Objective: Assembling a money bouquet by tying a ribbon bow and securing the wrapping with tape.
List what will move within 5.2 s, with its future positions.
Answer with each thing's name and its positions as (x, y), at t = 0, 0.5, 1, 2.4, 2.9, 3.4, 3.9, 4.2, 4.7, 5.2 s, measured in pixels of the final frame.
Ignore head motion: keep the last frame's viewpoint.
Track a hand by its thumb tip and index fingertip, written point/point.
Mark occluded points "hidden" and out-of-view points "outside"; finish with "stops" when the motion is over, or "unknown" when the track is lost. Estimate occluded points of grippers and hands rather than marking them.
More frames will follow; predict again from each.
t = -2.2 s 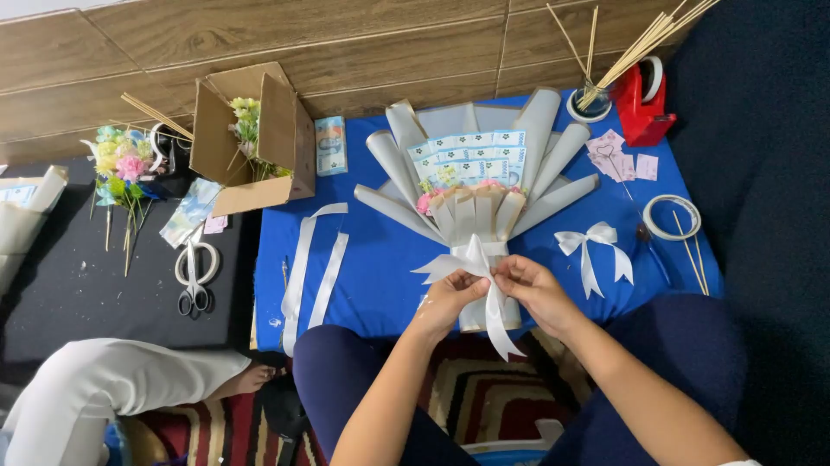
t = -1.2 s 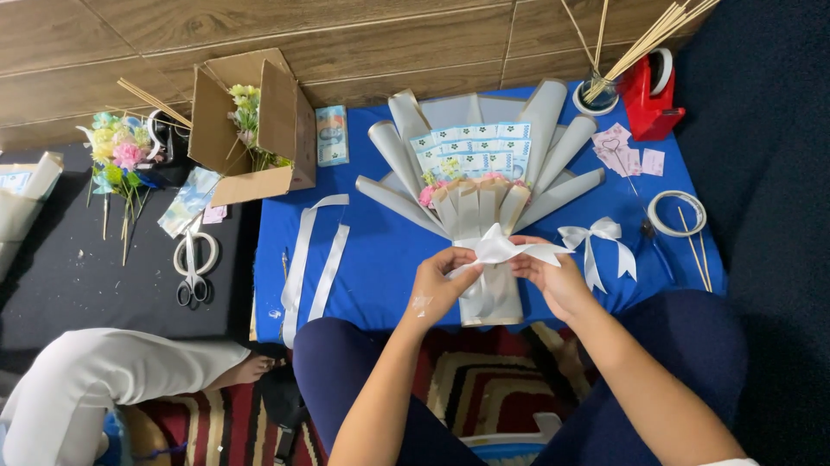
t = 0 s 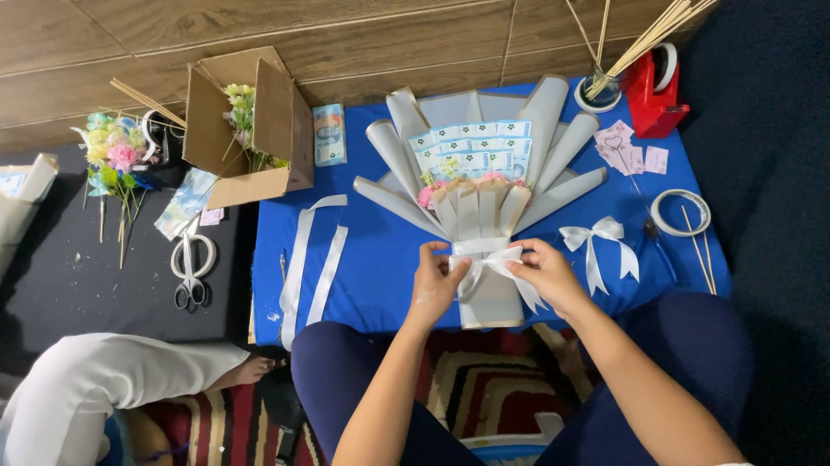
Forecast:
white satin ribbon bow: (488, 263) (485, 248) (482, 245) (485, 245) (486, 245) (484, 243) (480, 238) stops
left hand: (467, 263)/(446, 249) (461, 253)/(449, 251) (460, 250)/(462, 233) (459, 243)/(465, 223) (462, 248)/(464, 221) (456, 247)/(453, 242) (455, 243)/(459, 227) stops
right hand: (505, 266)/(507, 246) (507, 251)/(519, 230) (501, 252)/(495, 242) (505, 244)/(506, 234) (505, 239)/(504, 220) (507, 239)/(501, 233) (497, 238)/(496, 227) stops

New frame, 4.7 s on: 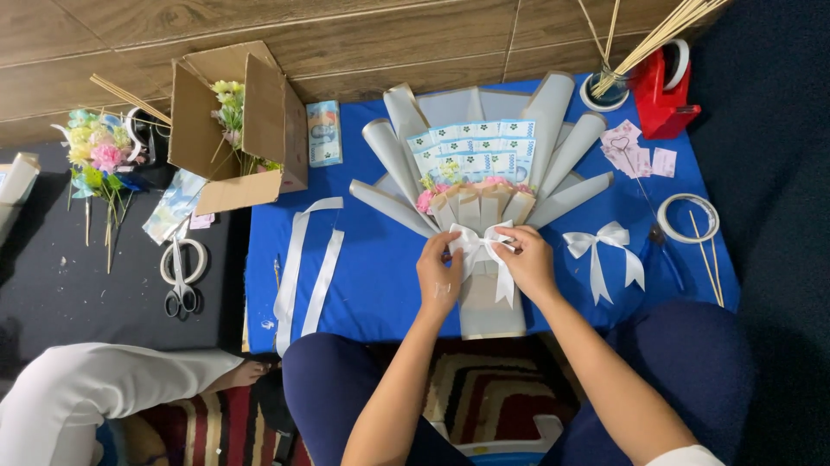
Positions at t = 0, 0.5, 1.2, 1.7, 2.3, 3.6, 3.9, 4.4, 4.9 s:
left hand: (459, 250)/(458, 234) (458, 251)/(458, 234) (457, 253)/(458, 238) (473, 265)/(481, 244) (477, 271)/(479, 247) stops
right hand: (494, 245)/(497, 229) (493, 246)/(494, 230) (492, 247)/(493, 232) (492, 247)/(493, 232) (493, 247)/(494, 232) (500, 254)/(490, 246) stops

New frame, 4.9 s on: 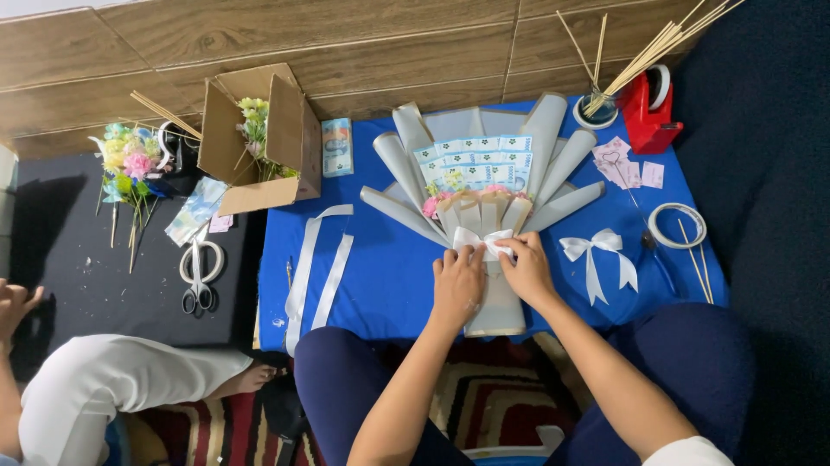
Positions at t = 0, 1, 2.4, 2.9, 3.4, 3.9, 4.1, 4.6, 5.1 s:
left hand: (480, 269)/(482, 250) (466, 272)/(453, 264) (457, 251)/(463, 238) (460, 254)/(462, 239) (461, 259)/(461, 243) (455, 263)/(451, 249) (442, 270)/(432, 254) (436, 269)/(420, 254) (438, 270)/(428, 264)
right hand: (501, 256)/(496, 244) (510, 266)/(522, 244) (508, 251)/(499, 235) (509, 251)/(502, 233) (508, 251)/(502, 236) (557, 240)/(557, 231) (600, 222)/(605, 214) (649, 159)/(685, 151) (633, 131)/(674, 122)

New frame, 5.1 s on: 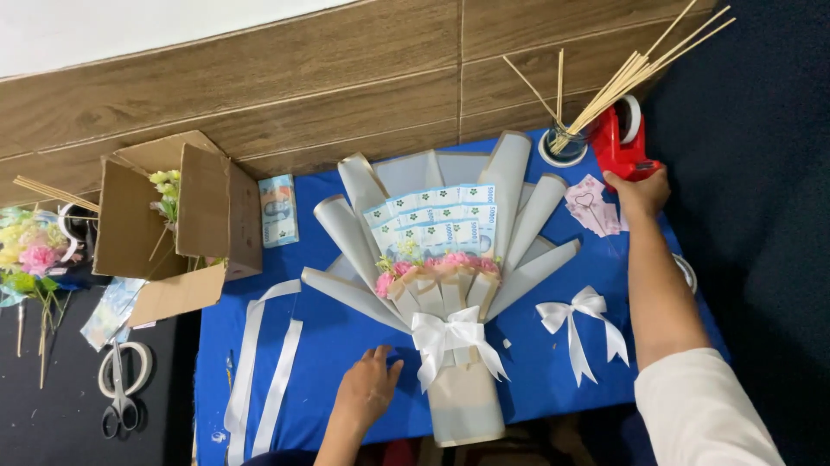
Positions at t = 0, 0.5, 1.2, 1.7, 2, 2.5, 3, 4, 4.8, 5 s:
red tape dispenser: (622, 142) (630, 144) (650, 245) (468, 382) (414, 405) (200, 455) (75, 455) (120, 394) (110, 382) (112, 381)
left hand: (400, 361)/(389, 349) (400, 361)/(385, 346) (409, 362)/(384, 329) (484, 438)/(460, 370) (453, 458)/(417, 386) outside/(232, 411) (87, 462)/(99, 429) (108, 397)/(130, 394) (115, 385)/(82, 424) (126, 388)/(88, 424)
right hand: (605, 175)/(650, 162) (618, 167)/(668, 162) (657, 277)/(684, 263) (476, 415)/(516, 374) (436, 453)/(463, 406) (513, 410)/(509, 364) (533, 380)/(530, 350) (527, 372)/(527, 347) (526, 375)/(521, 351) (522, 379)/(517, 356)

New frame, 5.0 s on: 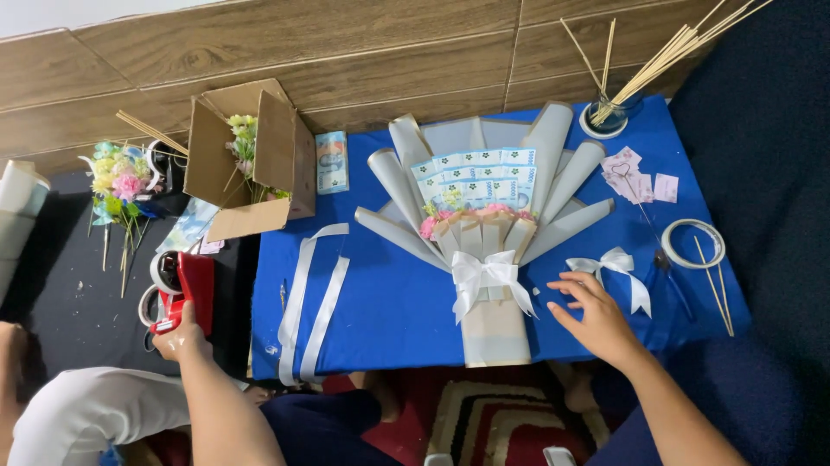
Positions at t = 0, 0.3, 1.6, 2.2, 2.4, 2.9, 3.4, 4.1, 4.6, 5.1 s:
left hand: (195, 300)/(161, 327) (188, 288)/(154, 305) (456, 269)/(458, 258) (455, 274)/(452, 259) (474, 290)/(448, 285) (465, 301)/(460, 300) (469, 310)/(452, 302) (464, 302)/(454, 293) (463, 295)/(447, 285) (469, 300)/(454, 292)
right hand: (553, 306)/(549, 287) (544, 314)/(540, 296) (514, 270)/(506, 260) (513, 275)/(515, 258) (517, 286)/(525, 270) (512, 301)/(517, 290) (509, 301)/(521, 292) (514, 300)/(519, 290) (520, 284)/(525, 284) (514, 303)/(518, 294)

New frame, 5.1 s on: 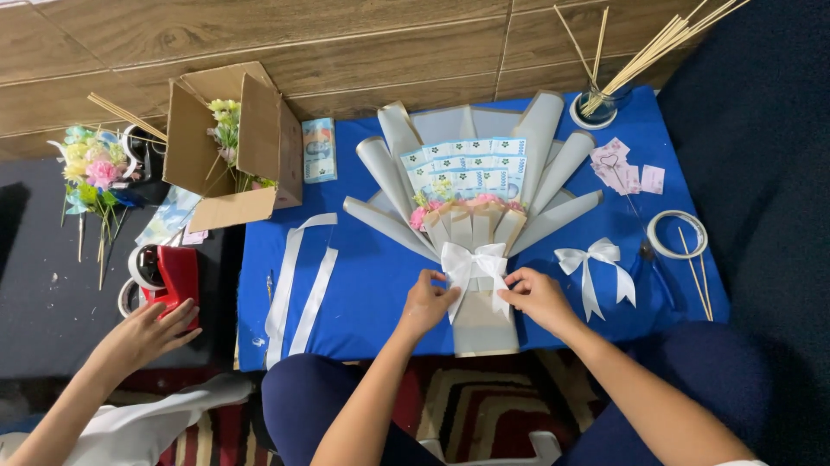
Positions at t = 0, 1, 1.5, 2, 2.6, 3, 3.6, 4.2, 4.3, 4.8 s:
white satin ribbon bow: (473, 261) (474, 262) (475, 261) (475, 259) (476, 255) (476, 252) (490, 258) (486, 249) (486, 249) (491, 254)
left hand: (458, 292)/(443, 283) (458, 292)/(455, 291) (470, 291)/(470, 281) (478, 290)/(484, 269) (484, 282)/(495, 265) (488, 278)/(494, 265) (482, 273)/(492, 250) (479, 271)/(493, 261) (479, 272)/(494, 259) (483, 271)/(488, 247)
right hand: (503, 294)/(507, 285) (504, 291)/(506, 278) (503, 278)/(508, 273) (503, 280)/(508, 270) (505, 283)/(505, 275) (504, 283)/(502, 274) (503, 284)/(501, 272) (501, 283)/(501, 266) stops

